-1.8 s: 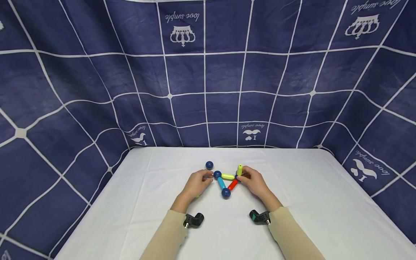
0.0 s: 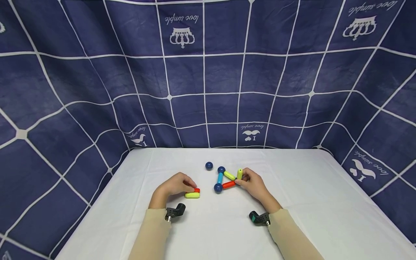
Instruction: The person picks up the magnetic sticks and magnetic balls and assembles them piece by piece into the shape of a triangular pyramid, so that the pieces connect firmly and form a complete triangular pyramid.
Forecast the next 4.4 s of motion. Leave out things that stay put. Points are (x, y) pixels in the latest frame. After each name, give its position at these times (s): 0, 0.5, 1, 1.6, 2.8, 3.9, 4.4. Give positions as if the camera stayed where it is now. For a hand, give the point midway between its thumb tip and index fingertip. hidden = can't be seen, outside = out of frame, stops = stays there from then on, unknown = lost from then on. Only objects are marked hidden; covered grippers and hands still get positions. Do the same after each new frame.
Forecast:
red magnetic stick: (196, 190) (194, 188) (200, 180) (208, 177) (213, 179) stops
left hand: (192, 192) (191, 189) (198, 181) (206, 179) (211, 181) (196, 196) (197, 194)

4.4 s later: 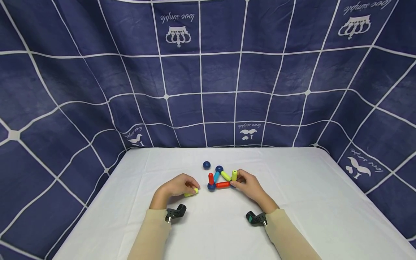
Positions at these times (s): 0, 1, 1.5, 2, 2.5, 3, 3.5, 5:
yellow-green magnetic stick: (192, 192) (208, 171) (216, 164) stops
left hand: (194, 194) (206, 170) (215, 162) (217, 163) (215, 162) (207, 165) (206, 182) (209, 182)

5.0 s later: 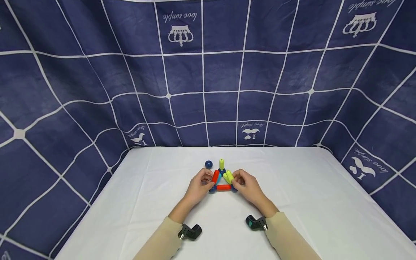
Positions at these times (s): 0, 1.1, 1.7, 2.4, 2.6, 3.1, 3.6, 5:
right hand: (230, 181) (230, 176) (222, 158) (220, 162) (220, 164) (221, 166) (221, 167) (231, 185)

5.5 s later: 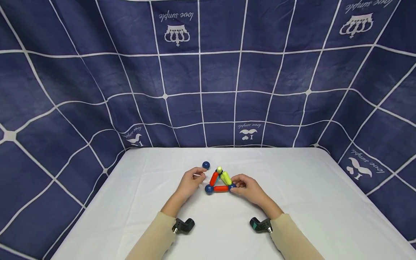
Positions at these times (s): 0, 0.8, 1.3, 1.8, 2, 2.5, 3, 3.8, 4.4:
dark blue magnetic ball: (206, 165) (206, 165) (205, 168) (205, 166) (207, 164) (217, 163) (220, 165) (219, 167) (221, 169)
left hand: (203, 175) (204, 166) (202, 169) (202, 166) (204, 164) (214, 163) (217, 165) (218, 167) (218, 169)

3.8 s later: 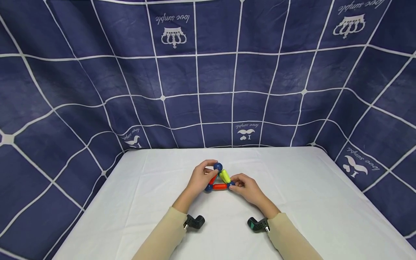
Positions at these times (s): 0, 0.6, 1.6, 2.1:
left hand: (216, 167) (217, 170) (214, 173) (206, 186)

